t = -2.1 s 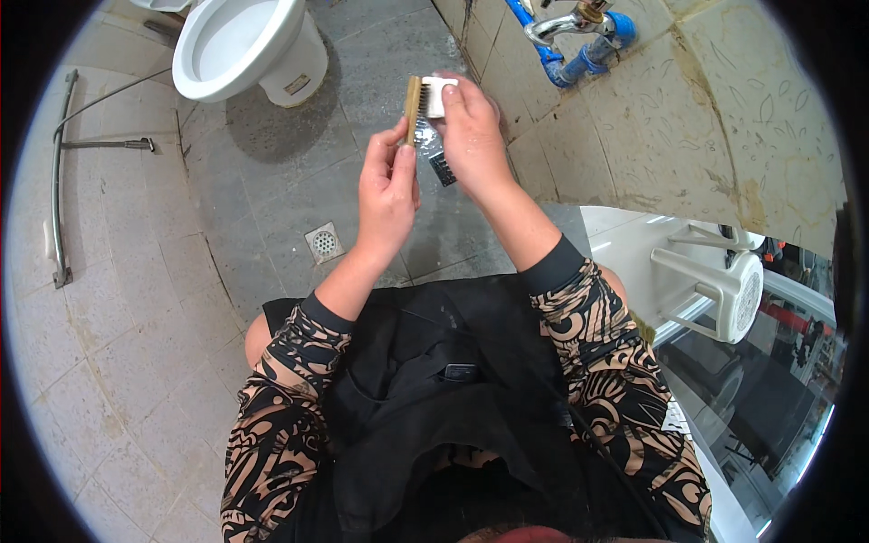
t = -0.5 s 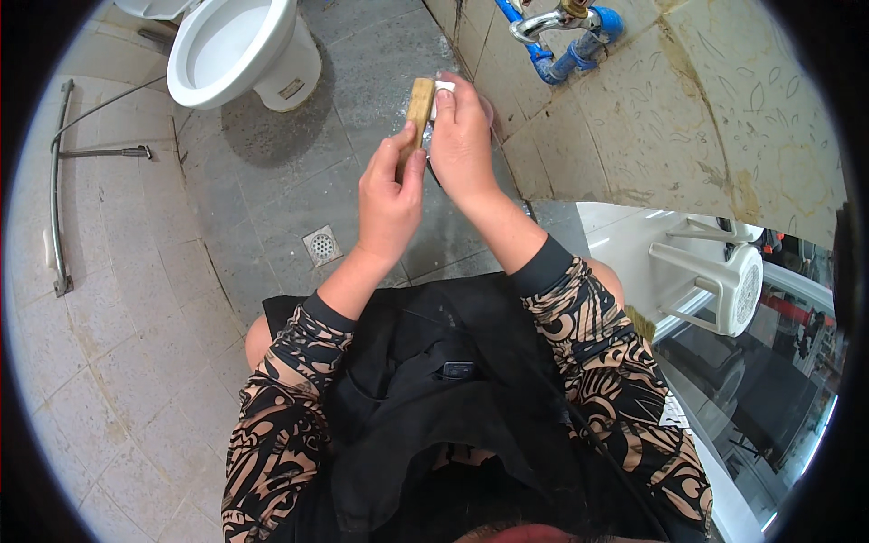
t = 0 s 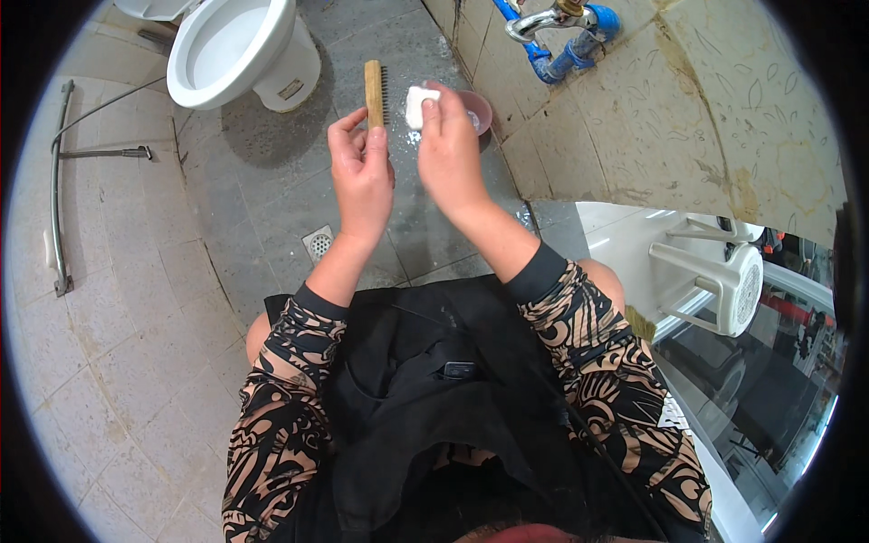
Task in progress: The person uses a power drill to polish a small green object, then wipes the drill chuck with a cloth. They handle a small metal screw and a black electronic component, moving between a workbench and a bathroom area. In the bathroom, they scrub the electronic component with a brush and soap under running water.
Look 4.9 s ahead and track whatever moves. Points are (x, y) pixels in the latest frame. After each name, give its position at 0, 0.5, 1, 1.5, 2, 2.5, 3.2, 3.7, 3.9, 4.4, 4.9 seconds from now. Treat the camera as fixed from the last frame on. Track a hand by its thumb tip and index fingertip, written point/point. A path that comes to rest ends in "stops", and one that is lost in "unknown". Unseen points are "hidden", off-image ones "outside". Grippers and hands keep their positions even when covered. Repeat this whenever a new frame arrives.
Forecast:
wooden wire brush: (375, 111) (392, 109) (426, 124) (423, 128) (404, 123) (402, 121) (370, 117) (391, 119) (400, 120) (408, 127) (401, 122)
white soap bar: (420, 106) (414, 112) (450, 90) (449, 105) (427, 111) (422, 112) (417, 112) (416, 109) (424, 106) (433, 90) (427, 98)
left hand: (383, 132)/(376, 116) (401, 131)/(387, 114) (418, 148)/(409, 137) (416, 149)/(409, 139) (409, 144)/(401, 134) (410, 144)/(402, 134) (370, 128)/(375, 121) (396, 142)/(391, 132) (405, 147)/(397, 138) (401, 147)/(398, 140) (395, 142)/(395, 133)
right hand: (429, 102)/(426, 89) (420, 112)/(418, 101) (449, 95)/(446, 85) (451, 98)/(446, 90) (440, 101)/(438, 89) (428, 110)/(430, 94) (429, 106)/(425, 95) (428, 103)/(427, 89) (433, 98)/(433, 85) stops

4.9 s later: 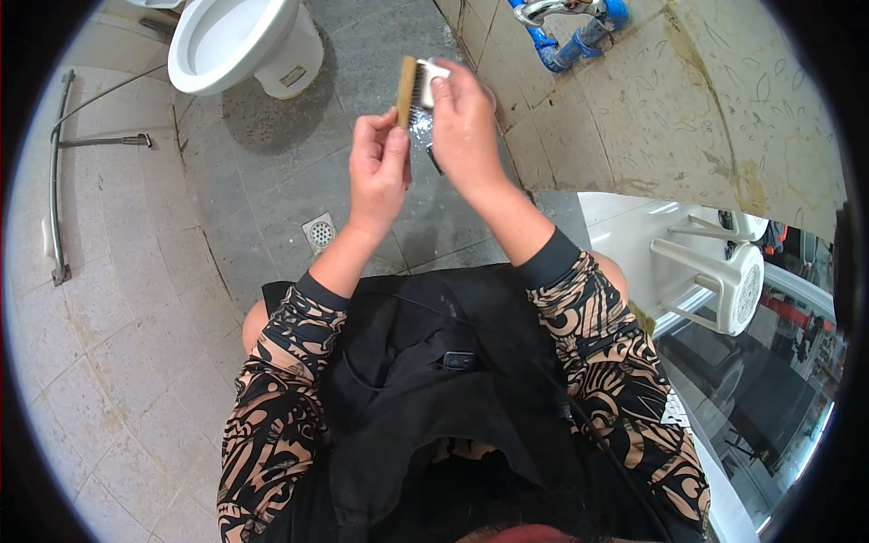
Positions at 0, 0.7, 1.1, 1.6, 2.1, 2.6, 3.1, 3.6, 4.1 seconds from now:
wooden wire brush: (405, 106) (404, 99) (390, 105) (422, 107) (404, 100) (394, 98) (354, 123) (342, 140) (326, 142)
white soap bar: (432, 83) (428, 97) (433, 80) (450, 65) (430, 85) (416, 95) (484, 65) (440, 163) (440, 161)
left hand: (398, 126)/(398, 118) (403, 124)/(391, 126) (387, 115)/(388, 117) (418, 132)/(403, 129) (409, 125)/(401, 126) (393, 118)/(382, 118) (334, 109)/(360, 109) (323, 125)/(342, 131) (311, 133)/(328, 139)
right hand: (437, 80)/(434, 68) (434, 91)/(433, 78) (448, 72)/(445, 63) (447, 75)/(447, 62) (437, 83)/(439, 70) (420, 91)/(418, 80) (493, 51)/(493, 45) (443, 150)/(439, 144) (440, 149)/(443, 149)

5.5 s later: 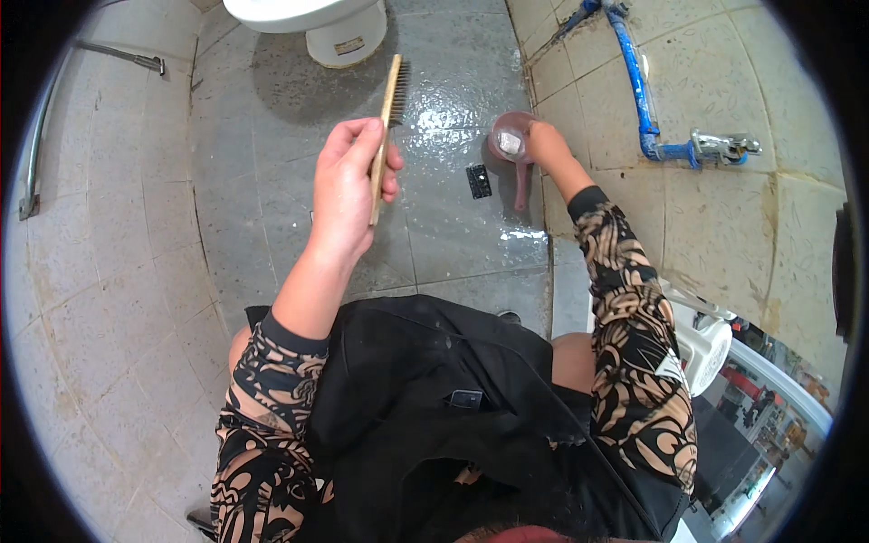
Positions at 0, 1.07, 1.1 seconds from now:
wooden wire brush: (386, 132) (396, 172) (398, 172)
white soap bar: (509, 141) (492, 152) (493, 154)
left hand: (376, 120)/(387, 129) (383, 155)/(397, 162) (386, 154)/(401, 162)
right hand: (530, 134)/(528, 133) (496, 153)/(502, 140) (497, 157)/(503, 143)

